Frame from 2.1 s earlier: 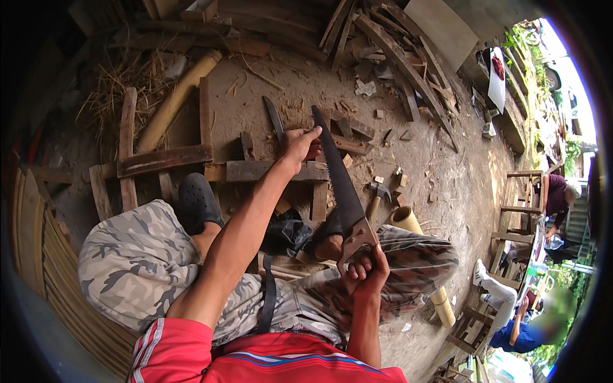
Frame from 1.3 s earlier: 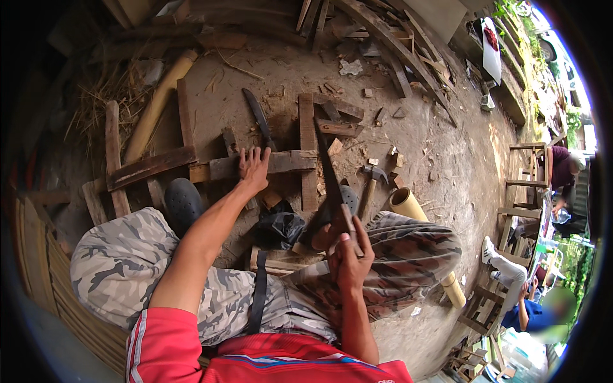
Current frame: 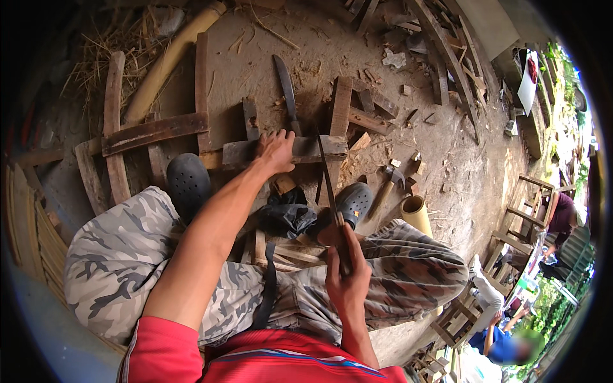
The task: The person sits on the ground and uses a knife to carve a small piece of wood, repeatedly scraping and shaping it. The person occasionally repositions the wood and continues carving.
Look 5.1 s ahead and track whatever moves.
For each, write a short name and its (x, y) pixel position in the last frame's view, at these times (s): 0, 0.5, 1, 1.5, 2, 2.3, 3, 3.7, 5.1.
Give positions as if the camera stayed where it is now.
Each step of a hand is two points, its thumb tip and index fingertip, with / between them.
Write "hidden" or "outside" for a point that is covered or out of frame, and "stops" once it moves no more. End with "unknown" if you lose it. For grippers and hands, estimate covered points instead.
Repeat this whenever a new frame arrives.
hand saw with wooden handle: (332, 202) (333, 199) (333, 196) (326, 156) (327, 174) (326, 152) (332, 177) (334, 201) (335, 187)
right hand: (334, 249)/(348, 223) (337, 252)/(348, 224) (340, 245)/(348, 214) (330, 197)/(339, 174) (329, 216)/(339, 189) (327, 202)/(337, 177) (337, 216)/(347, 189) (328, 246)/(345, 218) (329, 240)/(341, 206)

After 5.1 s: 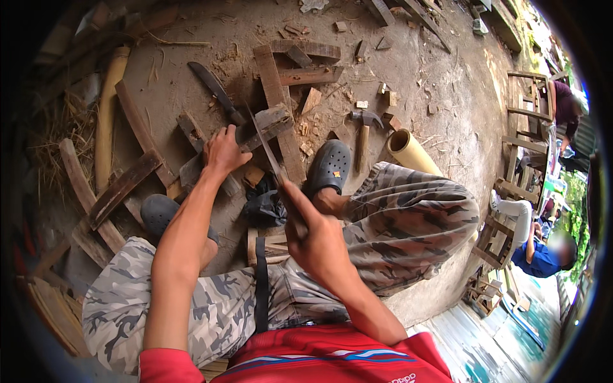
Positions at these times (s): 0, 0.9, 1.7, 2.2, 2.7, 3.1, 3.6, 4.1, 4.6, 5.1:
hand saw with wooden handle: (274, 167) (277, 164) (274, 163) (284, 179) (267, 132) (267, 132) (261, 123) (280, 160) (298, 181) (294, 180)
left hand: (247, 156)/(233, 131) (247, 153)/(232, 127) (245, 153)/(231, 126) (247, 153)/(233, 128) (251, 151)/(237, 125) (255, 151)/(241, 126) stops
right hand: (292, 224)/(288, 184) (301, 225)/(298, 189) (297, 229)/(293, 185) (299, 234)/(298, 189) (289, 176)/(288, 141) (284, 171)/(285, 144) (283, 165)/(283, 138) (302, 203)/(298, 174) (326, 244)/(325, 215) (316, 235)/(313, 205)

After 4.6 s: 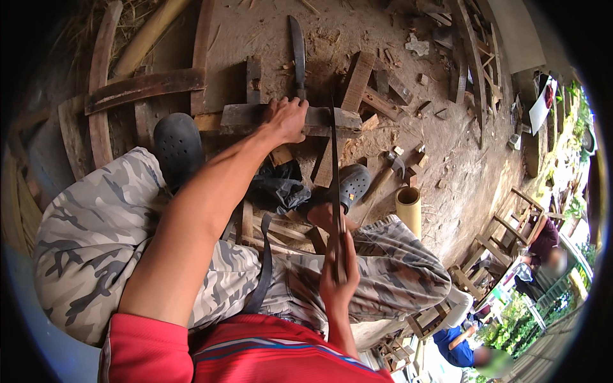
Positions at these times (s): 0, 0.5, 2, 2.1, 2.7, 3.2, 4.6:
hand saw with wooden handle: (336, 190) (334, 187) (335, 181) (336, 189) (348, 173) (344, 170) (338, 172)
right hand: (332, 256)/(345, 232) (326, 243)/(340, 218) (330, 217)/(344, 195) (330, 230)/(344, 208) (346, 218)/(362, 192) (333, 214)/(355, 185) (334, 223)/(348, 196)

